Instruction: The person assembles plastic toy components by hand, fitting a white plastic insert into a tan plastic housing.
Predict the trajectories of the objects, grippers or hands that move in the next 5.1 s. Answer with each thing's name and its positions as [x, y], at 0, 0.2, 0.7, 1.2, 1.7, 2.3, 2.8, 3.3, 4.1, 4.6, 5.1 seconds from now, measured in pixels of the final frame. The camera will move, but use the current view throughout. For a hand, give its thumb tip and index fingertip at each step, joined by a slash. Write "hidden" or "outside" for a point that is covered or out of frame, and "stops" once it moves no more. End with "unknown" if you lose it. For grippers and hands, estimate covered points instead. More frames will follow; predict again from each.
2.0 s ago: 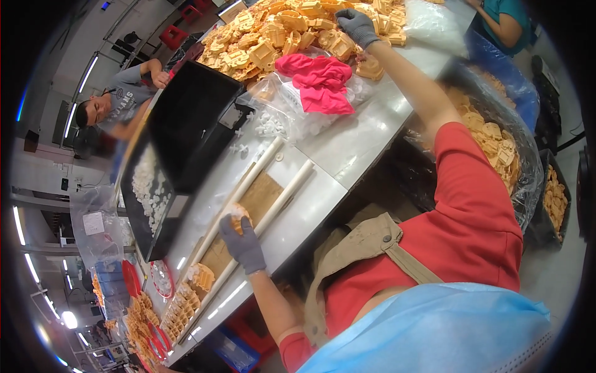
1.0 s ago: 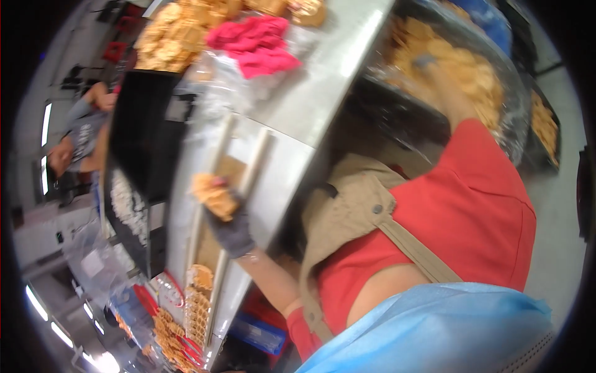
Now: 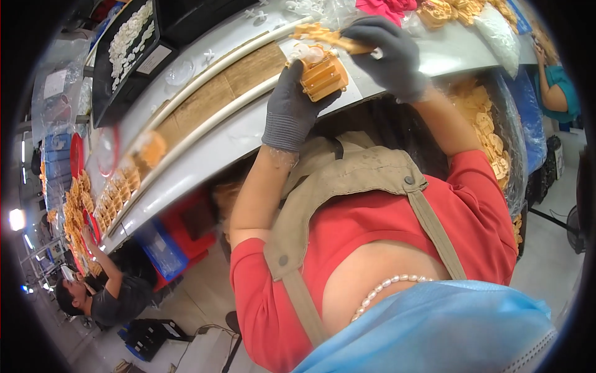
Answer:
tan gearbox housing with white gears: [319, 72] [319, 76] [310, 77] [334, 74] [344, 71] [316, 53] [333, 55] [339, 70] [451, 25] outside hidden
tan plastic housing cover: [331, 38] [311, 55] [310, 61] [337, 65] [352, 66] [320, 43] [337, 46] [341, 59] [455, 22] outside hidden
pile of assembled tan housings: [461, 11] [461, 11] [461, 11] [461, 11] [461, 11] [461, 11] [461, 11] [461, 11] [461, 11] outside outside
left hand: [293, 60]/[315, 53] [275, 57]/[314, 50] [302, 63]/[300, 50] [347, 82]/[328, 53] [360, 79]/[343, 51] [321, 62]/[301, 34] [347, 70]/[319, 31] [354, 93]/[310, 31] [408, 18]/outside outside outside
right hand: [353, 44]/[349, 29] [340, 65]/[324, 53] [341, 98]/[327, 80] [352, 35]/[335, 41] [352, 17]/[339, 25] [341, 63]/[342, 31] [357, 62]/[358, 34] [355, 75]/[361, 42] [448, 33]/[449, 25] outside outside

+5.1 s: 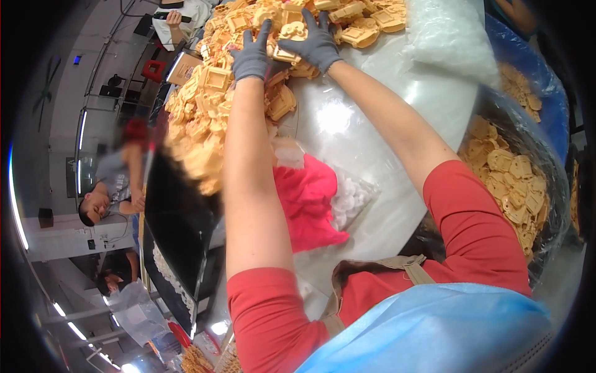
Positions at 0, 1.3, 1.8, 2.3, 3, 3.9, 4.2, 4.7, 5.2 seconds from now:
pile of assembled tan housings: [256, 61] [243, 80] [231, 76] stops
row of tan housings with white gears: [231, 368] [231, 368] [231, 368] [231, 368] [236, 348] [240, 346] [253, 328] [251, 321] [251, 316]
tan gearbox housing with white gears: [240, 358] [240, 358] [240, 358] [240, 358] [240, 358] [247, 345] [268, 315] [268, 306] [272, 297]
left hand: [285, 63]/[268, 22] [308, 67]/[314, 50] [253, 294]/[237, 286] [252, 363]/[246, 361] [220, 368]/outside [225, 355]/[219, 359] [233, 347]/[226, 351] [232, 341]/[224, 348] [230, 347]/[220, 353]
right hand: [281, 44]/[307, 7] [313, 44]/[307, 19] outside [303, 30]/[307, 22] [244, 340]/[248, 333] [249, 332]/[256, 325] [271, 301]/[276, 290] [269, 287]/[277, 278] [266, 282]/[272, 266]

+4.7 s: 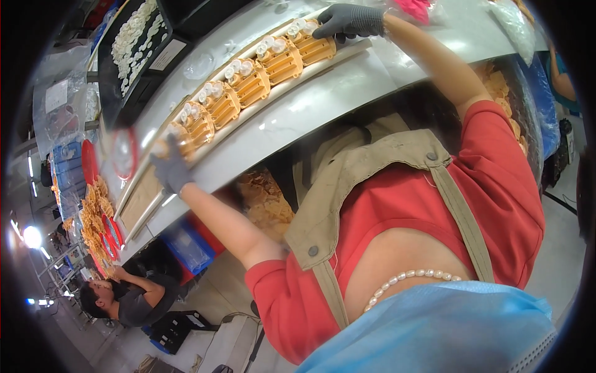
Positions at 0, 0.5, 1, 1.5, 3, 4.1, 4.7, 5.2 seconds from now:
tan gearbox housing with white gears: [312, 42] [321, 33] [379, 69] [366, 63] [397, 75] [401, 78] [388, 70] [402, 71]
left hand: [174, 133]/[151, 154] [163, 148]/[141, 162] [394, 63]/[395, 58] [384, 59]/[382, 49] [418, 76]/[399, 48] [424, 89]/[415, 61] [414, 86]/[397, 53] [427, 83]/[416, 51]
right hand: [316, 33]/[324, 35] [319, 24]/[325, 22] [427, 70]/[414, 65] [495, 117]/[501, 110] [430, 66]/[423, 66] [439, 41]/[416, 46] [455, 41]/[408, 39] [442, 22]/[424, 42]

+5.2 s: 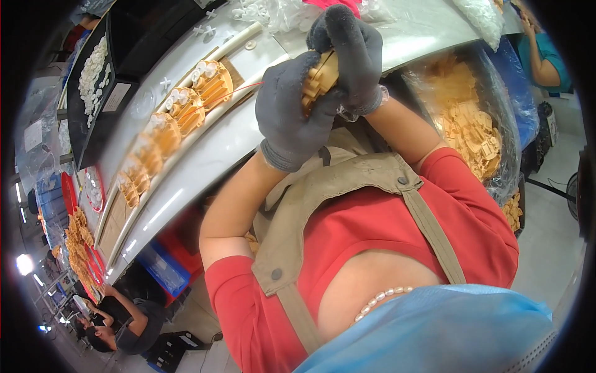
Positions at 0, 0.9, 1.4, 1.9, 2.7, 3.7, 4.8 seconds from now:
tan gearbox housing with white gears: [317, 80] [291, 107] [284, 95] [289, 103] [291, 105] [276, 97] [269, 84]
tan plastic housing cover: [325, 73] [293, 92] [288, 81] [291, 89] [294, 92] [282, 82] [274, 73]
left hand: [341, 90]/[313, 54] [303, 117]/[270, 78] [293, 96]/[264, 69] [310, 115]/[276, 80] [294, 117]/[267, 80] [300, 96]/[267, 68] [273, 100]/[238, 68]
right hand: [339, 5]/[325, 39] [310, 112]/[298, 71] [294, 98]/[288, 69] [304, 104]/[282, 68] [300, 111]/[285, 73] [287, 90]/[266, 69] [281, 101]/[277, 67]

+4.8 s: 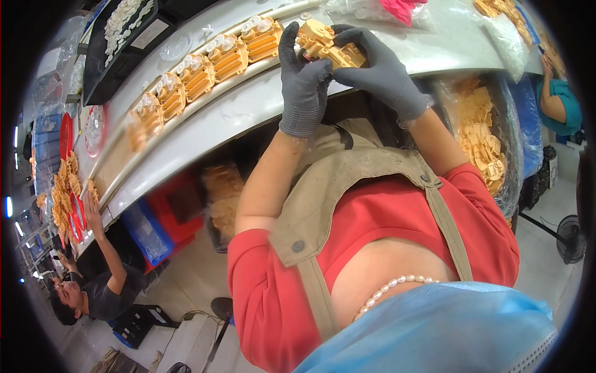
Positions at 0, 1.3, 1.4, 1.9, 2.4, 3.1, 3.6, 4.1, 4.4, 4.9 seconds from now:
tan gearbox housing with white gears: [326, 52] [334, 72] [333, 73] [322, 79] [326, 78] [330, 70] [327, 72] [327, 73] [327, 77] [328, 82]
tan plastic housing cover: [333, 43] [356, 45] [348, 40] [349, 44] [350, 45] [353, 58] [355, 61] [358, 58] [358, 60] [351, 52]
white plastic gear: hidden [331, 51] [332, 54] [322, 65] [328, 64] hidden hidden hidden [336, 61] [328, 58]
left hand: [326, 67]/[298, 30] [344, 88]/[311, 34] [345, 93]/[311, 34] [327, 100]/[306, 36] [331, 101]/[313, 38] [347, 90]/[307, 33] [346, 92]/[305, 37] [343, 95]/[307, 37] [336, 96]/[311, 38] [330, 98]/[318, 41]
right hand: [336, 69]/[337, 40] [367, 48]/[361, 32] [355, 49]/[346, 32] [336, 56]/[321, 37] [337, 54]/[325, 38] [334, 44]/[332, 36] [331, 45]/[331, 38] [330, 42]/[330, 38] [328, 42]/[330, 39] [339, 61]/[316, 36]

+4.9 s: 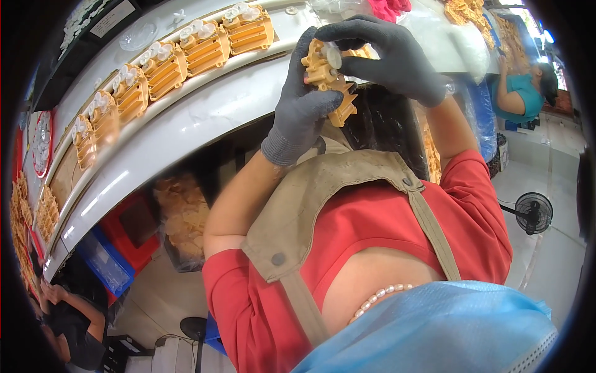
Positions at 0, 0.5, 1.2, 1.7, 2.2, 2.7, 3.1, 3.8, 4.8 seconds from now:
tan plastic housing cover: [359, 53] [358, 53] [357, 57] [362, 53] [360, 56] [360, 55] [359, 51] [365, 57] [355, 66]
white plastic gear: [332, 56] [329, 57] [330, 58] [332, 54] [331, 57] [329, 56] [328, 56] [336, 61] [309, 63]
left hand: [334, 99]/[316, 37] [330, 93]/[317, 41] [328, 91]/[328, 46] [327, 93]/[325, 45] [326, 99]/[320, 41] [323, 103]/[321, 46] [323, 99]/[323, 45] [329, 97]/[328, 45] [281, 65]/[309, 54]
right hand: [343, 60]/[323, 31] [341, 62]/[324, 33] [334, 64]/[311, 42] [338, 62]/[324, 38] [340, 66]/[325, 41] [340, 65]/[327, 38] [345, 65]/[328, 40] [346, 63]/[328, 47] [375, 70]/[361, 68]

